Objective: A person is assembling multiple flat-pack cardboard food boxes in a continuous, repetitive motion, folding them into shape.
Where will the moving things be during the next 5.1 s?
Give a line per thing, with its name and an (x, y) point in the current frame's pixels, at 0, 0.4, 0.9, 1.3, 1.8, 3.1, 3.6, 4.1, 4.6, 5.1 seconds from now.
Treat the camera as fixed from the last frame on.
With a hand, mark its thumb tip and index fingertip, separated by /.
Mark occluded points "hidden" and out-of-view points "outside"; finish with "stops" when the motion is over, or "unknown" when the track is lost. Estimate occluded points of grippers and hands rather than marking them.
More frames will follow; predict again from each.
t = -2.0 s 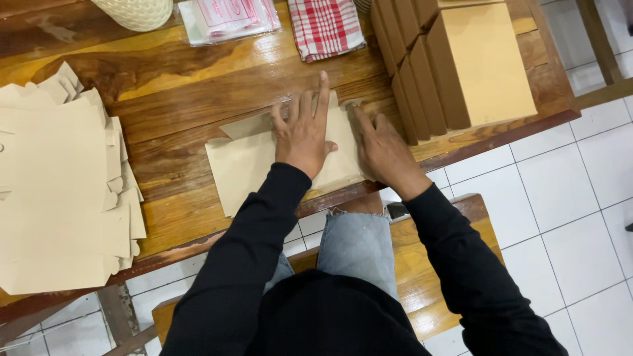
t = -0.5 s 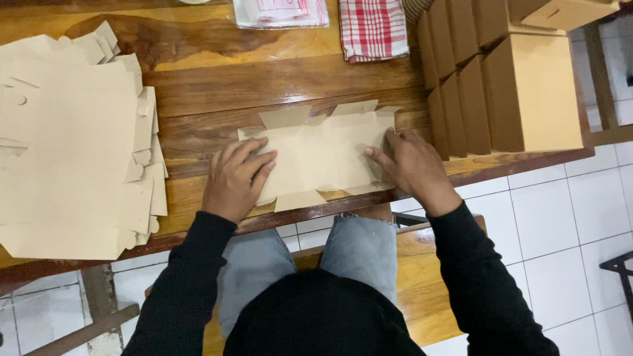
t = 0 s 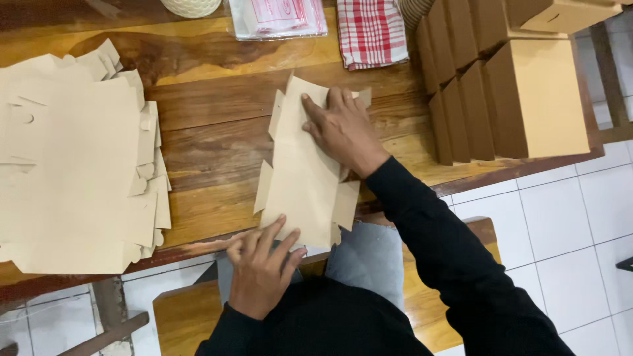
left hand: (303, 252)/(298, 233) (332, 268)/(323, 253) (250, 110)/(234, 92) (254, 96)/(240, 78) (255, 66)/(257, 65) (257, 101)/(259, 86) (323, 94)/(338, 82) (334, 103)/(337, 89) (334, 102)/(337, 86) (333, 98)/(337, 87)
right hand: (304, 126)/(306, 97) (299, 122)/(297, 96) (339, 97)/(347, 70) (337, 96)/(340, 71) (341, 61)/(331, 59) (331, 100)/(328, 83) (331, 100)/(330, 83) (357, 89)/(354, 81) (343, 93)/(349, 84) (346, 95)/(350, 79)

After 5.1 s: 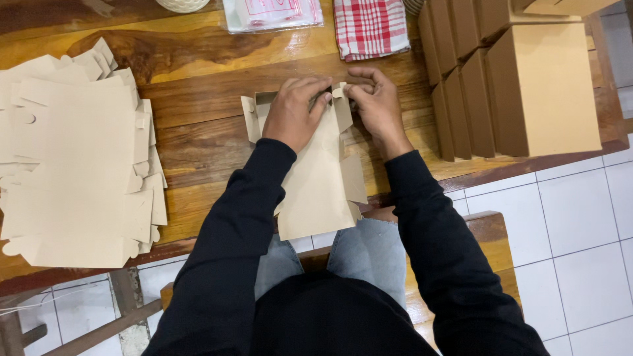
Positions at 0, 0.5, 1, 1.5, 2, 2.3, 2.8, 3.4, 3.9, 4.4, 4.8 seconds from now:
left hand: (329, 92)/(334, 80) (328, 95)/(332, 81) (329, 98)/(333, 81) (332, 100)/(335, 81) (333, 95)/(336, 86) (333, 95)/(337, 86) (329, 100)/(330, 88) (329, 101)/(329, 86) (253, 94)/(241, 81) (239, 124)/(236, 114) (244, 105)/(233, 95)
right hand: (346, 88)/(350, 70) (341, 87)/(348, 73) (335, 93)/(347, 73) (336, 94)/(344, 73) (345, 88)/(347, 84) (338, 89)/(344, 80) (334, 89)/(341, 88) (334, 88)/(342, 89) (342, 79)/(348, 86) (339, 74)/(346, 76) (251, 98)/(258, 81)

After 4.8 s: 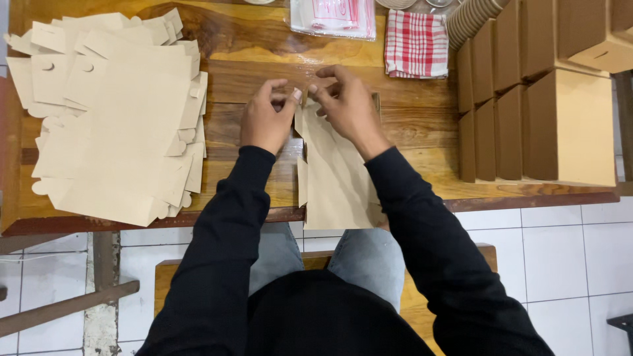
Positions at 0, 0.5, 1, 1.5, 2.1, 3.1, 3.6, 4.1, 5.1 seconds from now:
left hand: (298, 94)/(287, 83) (296, 92)/(284, 78) (296, 92)/(271, 69) (299, 97)/(258, 64) (300, 98)/(277, 74) (307, 92)/(314, 87) (311, 96)/(299, 90) (293, 91)/(309, 53) (287, 157)/(288, 143)
right hand: (310, 88)/(317, 75) (307, 96)/(304, 83) (309, 96)/(305, 85) (311, 93)/(306, 86) (307, 99)/(307, 87) (315, 103)/(316, 79) (363, 75)/(372, 65) (392, 97)/(385, 74) (424, 130)/(411, 129)

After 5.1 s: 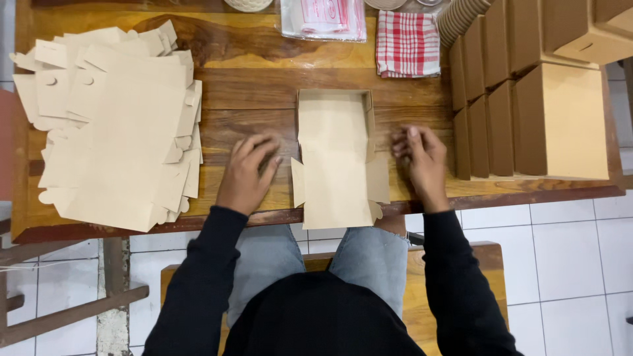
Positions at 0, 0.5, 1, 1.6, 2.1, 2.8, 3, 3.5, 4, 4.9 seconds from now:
left hand: (278, 160)/(279, 147) (281, 161)/(277, 148) (312, 138)/(271, 102) (292, 148)/(280, 112) (272, 163)/(291, 149) (296, 158)/(295, 147) (299, 158)/(296, 140) (302, 157)/(292, 156) (305, 162)/(292, 144) (304, 158)/(298, 154)
right hand: (413, 128)/(401, 127) (397, 135)/(390, 138) (365, 117)/(373, 114) (370, 140)/(376, 116) (384, 154)/(368, 150) (378, 172)/(374, 151) (376, 171)/(376, 149) (374, 161)/(381, 157) (369, 167)/(377, 133) (366, 163)/(375, 163)

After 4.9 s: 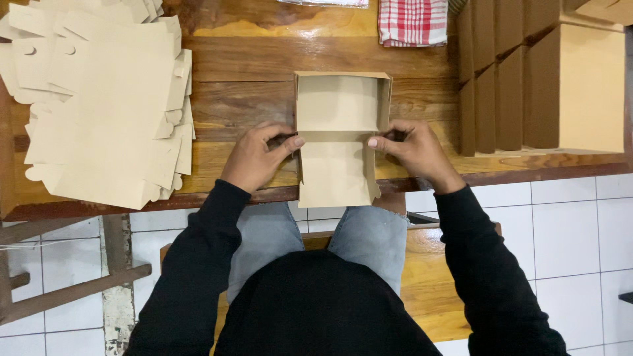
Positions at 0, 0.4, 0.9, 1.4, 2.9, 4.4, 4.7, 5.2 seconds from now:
left hand: (303, 134)/(297, 130) (303, 136)/(284, 124) (301, 143)/(309, 131) (306, 143)/(310, 130) (369, 164)/(352, 130) (372, 162)/(373, 141) (375, 163)/(374, 142) (378, 163)/(379, 143)
right hand: (368, 140)/(378, 140) (368, 143)/(399, 117) (376, 148)/(367, 129) (363, 145)/(362, 124) (375, 151)/(367, 124) (376, 143)/(365, 121) (378, 146)/(364, 123) (380, 143)/(370, 115)

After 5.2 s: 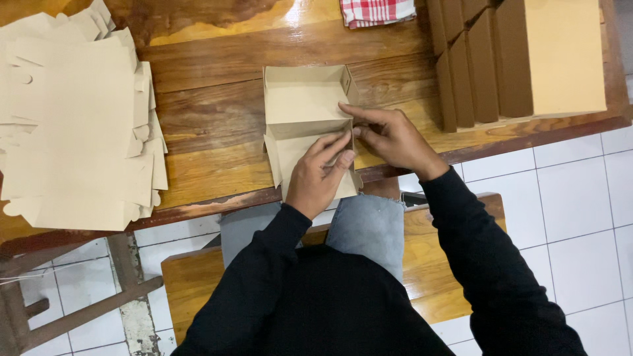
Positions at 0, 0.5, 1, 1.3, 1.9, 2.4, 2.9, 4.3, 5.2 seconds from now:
left hand: (351, 153)/(351, 131) (343, 160)/(355, 140) (338, 156)/(347, 146) (335, 161)/(339, 157) (328, 214)/(337, 206) (255, 144)/(240, 99) (270, 149)/(259, 119) (273, 149)/(255, 116) (263, 151)/(225, 92)
right hand: (353, 131)/(337, 103) (365, 137)/(353, 98) (373, 119)/(373, 89) (300, 132)/(289, 116) (264, 182)/(267, 124) (276, 182)/(268, 129) (286, 170)/(276, 149) (297, 167)/(278, 141) (288, 170)/(267, 143)

